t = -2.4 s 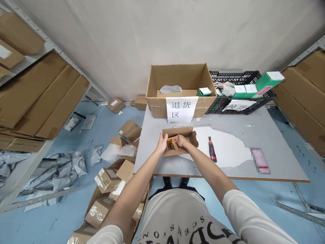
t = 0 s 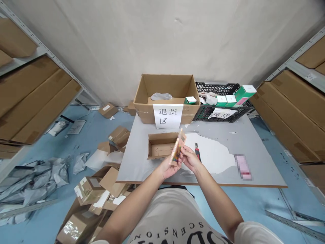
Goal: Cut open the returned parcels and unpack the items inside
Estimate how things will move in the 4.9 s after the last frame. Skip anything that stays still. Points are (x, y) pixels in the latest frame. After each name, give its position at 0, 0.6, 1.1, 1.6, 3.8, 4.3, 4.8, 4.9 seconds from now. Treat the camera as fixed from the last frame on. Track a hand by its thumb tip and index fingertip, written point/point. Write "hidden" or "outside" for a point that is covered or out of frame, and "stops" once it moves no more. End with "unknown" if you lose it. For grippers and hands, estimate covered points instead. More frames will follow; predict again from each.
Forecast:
orange picture-printed packet: (177, 148) (216, 91) hidden hidden hidden hidden hidden hidden
left hand: (180, 156)/(182, 154) (156, 155)/(155, 149) (151, 153)/(145, 146) (152, 152)/(146, 146) (87, 162)/(97, 158) unknown
right hand: (180, 149)/(178, 148) (216, 97)/(219, 93) unknown

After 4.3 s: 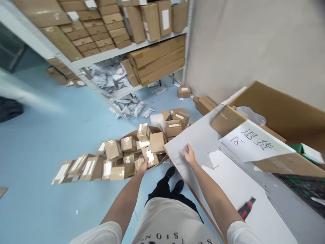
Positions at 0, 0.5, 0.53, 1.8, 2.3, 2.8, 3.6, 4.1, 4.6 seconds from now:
taped brown cardboard parcel: (157, 142) (157, 142) (157, 142) hidden hidden (142, 136) (224, 176) stops
right hand: (183, 149)/(186, 142) (156, 141)/(159, 136) (155, 141)/(159, 135) unknown

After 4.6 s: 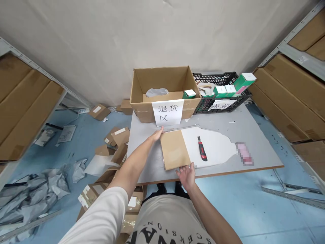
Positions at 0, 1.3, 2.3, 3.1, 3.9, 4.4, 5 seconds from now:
taped brown cardboard parcel: (175, 150) (171, 147) (170, 146) (171, 146) (171, 143) (171, 140) (172, 153)
right hand: (193, 163)/(182, 159) (193, 162)/(186, 160) (194, 148)/(183, 149) (190, 129)/(184, 144) (192, 150)/(186, 147) (189, 149)/(185, 148) (184, 141)/(188, 148)

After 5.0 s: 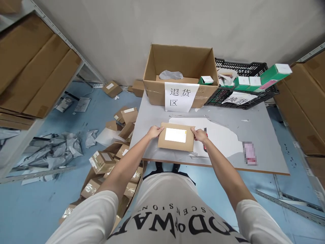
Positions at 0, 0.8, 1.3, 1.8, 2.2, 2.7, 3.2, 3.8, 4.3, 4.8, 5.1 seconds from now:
red and black utility knife: (206, 141) (206, 141) (206, 141) (206, 141) (206, 141) (208, 138) (208, 134) (190, 133) (166, 131) (169, 130) (176, 129)
right hand: (190, 129)/(192, 136) (188, 148)/(193, 139) (192, 139)/(192, 143) (189, 129)/(193, 137) (195, 128)/(193, 133) (203, 145)/(208, 140) (207, 139)/(209, 134) (195, 138)/(189, 130) (176, 131)/(170, 126) (179, 129)/(171, 128) (185, 129)/(177, 128)

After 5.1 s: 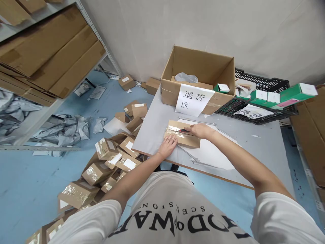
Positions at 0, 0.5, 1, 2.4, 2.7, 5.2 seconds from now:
red and black utility knife: (188, 130) (214, 141) (220, 145) (215, 144) (217, 148) (201, 121)
left hand: (174, 147)/(178, 140) (175, 147)/(177, 140) (176, 147)/(178, 140) (177, 144)/(179, 124) (177, 144)/(179, 124) (164, 131)/(169, 139)
right hand: (193, 132)/(186, 130) (222, 143)/(212, 139) (225, 151)/(219, 142) (219, 149)/(213, 142) (219, 152)/(214, 145) (201, 120)/(200, 122)

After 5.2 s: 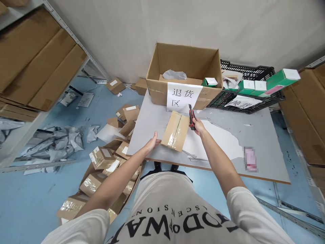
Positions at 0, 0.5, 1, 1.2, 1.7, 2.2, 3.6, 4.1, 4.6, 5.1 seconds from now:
red and black utility knife: (192, 118) (191, 131) (190, 128) (189, 122) (193, 124) (197, 146) (199, 139) (199, 141) stops
left hand: (156, 133)/(162, 140) (162, 127)/(170, 130) (159, 127)/(171, 131) (156, 134)/(170, 134) (157, 136)/(168, 137) (151, 109)/(162, 115) (162, 137)/(154, 122) (163, 141)/(162, 120) stops
right hand: (192, 117)/(192, 119) (190, 135)/(189, 134) (191, 128)/(190, 129) (190, 123)/(189, 123) (194, 126)/(193, 125) (198, 148)/(195, 145) (200, 142)/(199, 140) (201, 144)/(199, 143) (201, 143)/(199, 143) (204, 143)/(200, 140)

